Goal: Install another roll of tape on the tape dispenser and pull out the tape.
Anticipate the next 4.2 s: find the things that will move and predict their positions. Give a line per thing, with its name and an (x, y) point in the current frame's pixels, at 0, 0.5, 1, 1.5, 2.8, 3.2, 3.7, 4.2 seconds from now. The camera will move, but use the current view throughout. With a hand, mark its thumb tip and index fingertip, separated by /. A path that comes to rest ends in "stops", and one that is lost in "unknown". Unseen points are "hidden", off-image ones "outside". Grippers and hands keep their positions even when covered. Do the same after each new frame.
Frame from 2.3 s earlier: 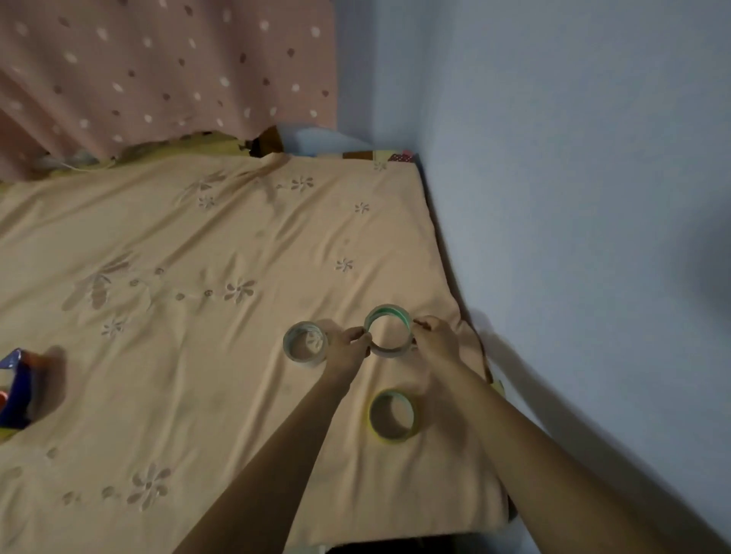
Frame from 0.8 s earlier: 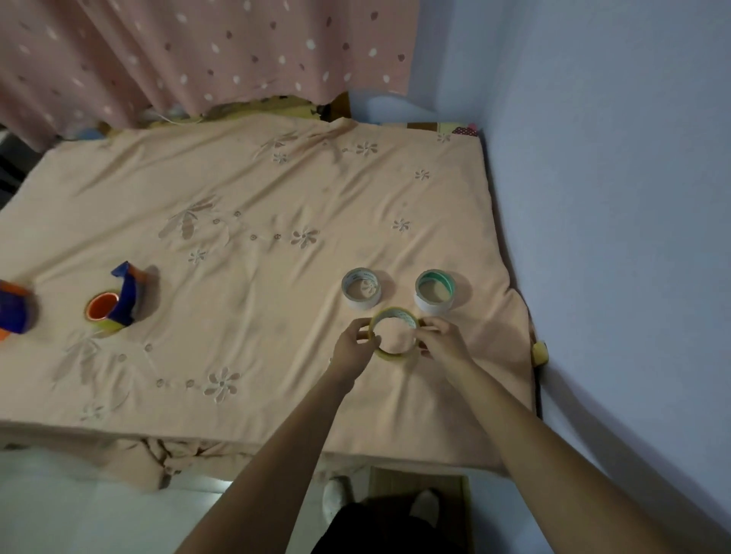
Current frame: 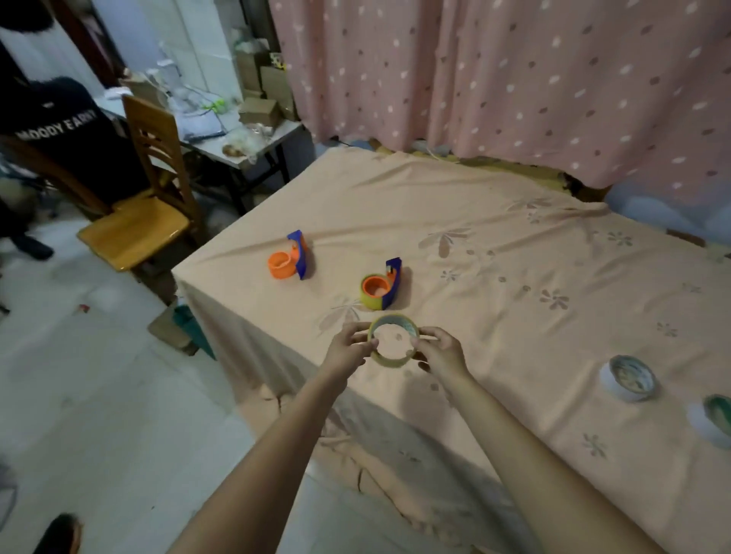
yellow tape roll: (393, 340) (264, 301) (219, 238) (199, 211) (267, 245) (268, 249) (255, 236) (222, 185)
orange and blue tape dispenser: (290, 259) (290, 259) (290, 259) (290, 259) (290, 259) (292, 254) (290, 251) (260, 196)
left hand: (371, 341)/(371, 330) (253, 306)/(254, 300) (207, 243)/(207, 241) (196, 217)/(198, 215) (263, 252)/(275, 257) (261, 254)/(269, 262) (252, 234)/(252, 237) (228, 198)/(241, 197)
right hand: (405, 337)/(406, 332) (287, 296)/(289, 294) (236, 234)/(237, 233) (226, 218)/(227, 216) (283, 260)/(278, 260) (290, 254)/(302, 255) (268, 256)/(276, 260) (245, 189)/(250, 198)

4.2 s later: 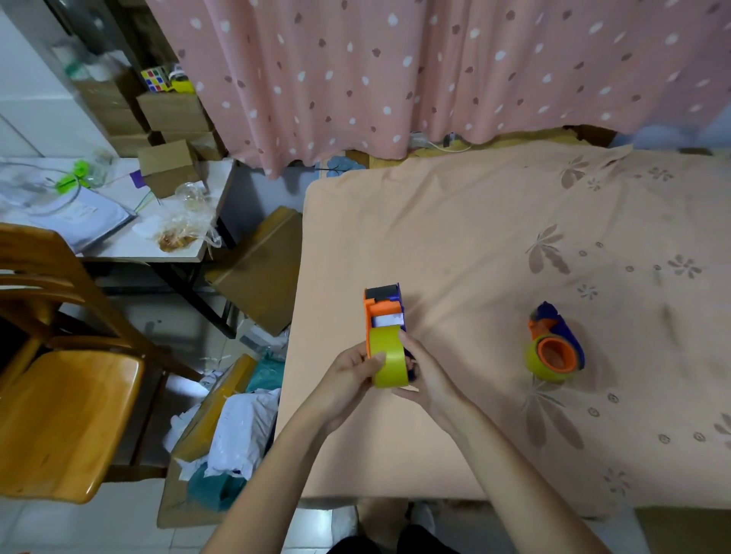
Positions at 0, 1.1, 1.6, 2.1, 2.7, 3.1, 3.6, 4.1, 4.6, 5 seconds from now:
yellow tape roll: (388, 356) (378, 349) (376, 351) (377, 351) (373, 333) (372, 337) (384, 332) (394, 333) (391, 334) (381, 354)
orange and blue tape dispenser: (386, 321) (373, 311) (376, 312) (378, 309) (374, 294) (376, 299) (382, 296) (389, 295) (389, 293) (396, 311)
left hand: (388, 365)/(400, 351) (390, 365)/(393, 335) (393, 369)/(398, 352) (394, 355)/(400, 342) (392, 360)/(397, 324) (393, 343)/(396, 331) (404, 344)/(406, 327) (415, 348)/(416, 329) (413, 356)/(409, 331) (395, 351)/(403, 358)
right hand: (396, 334)/(384, 336) (377, 328)/(369, 338) (371, 328)/(367, 338) (375, 316)/(376, 322) (376, 324)/(376, 317) (375, 315)/(379, 317) (399, 274)/(401, 277) (417, 262)/(418, 269) (406, 245)/(407, 246) (424, 207)/(424, 213)

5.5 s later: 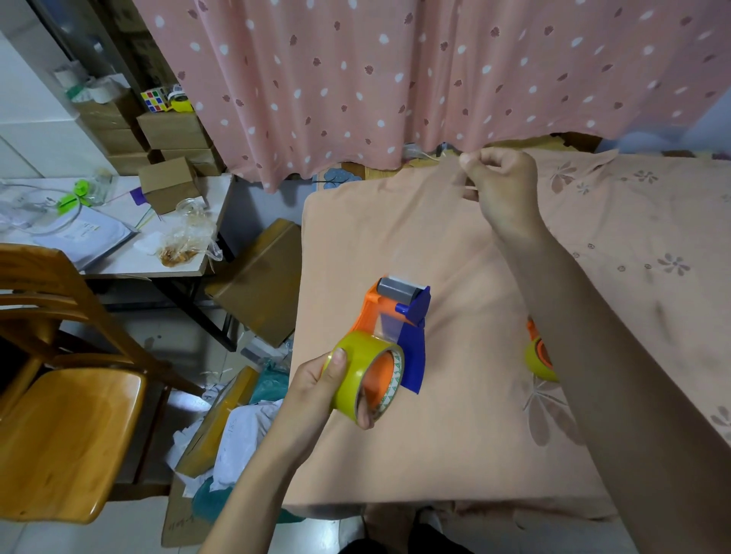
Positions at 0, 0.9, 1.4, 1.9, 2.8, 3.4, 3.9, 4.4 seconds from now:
yellow tape roll: (367, 376) (341, 320) (336, 314) (334, 311) (436, 342) (493, 350) (487, 352) (486, 353)
orange and blue tape dispenser: (394, 331) (359, 277) (348, 270) (344, 273) (439, 311) (492, 327) (488, 333) (486, 333)
left hand: (345, 350)/(367, 404) (300, 289)/(335, 336) (289, 286)/(330, 332) (281, 290)/(324, 326) (425, 338)/(420, 352) (480, 350)/(475, 358) (475, 355)/(466, 362) (474, 355)/(465, 360)
right hand: (468, 157)/(459, 170) (382, 330)/(377, 333) (365, 324)/(354, 329) (353, 322)/(365, 343) (456, 344)/(458, 364) (506, 358)/(512, 367) (496, 366)/(497, 375) (500, 379)/(495, 370)

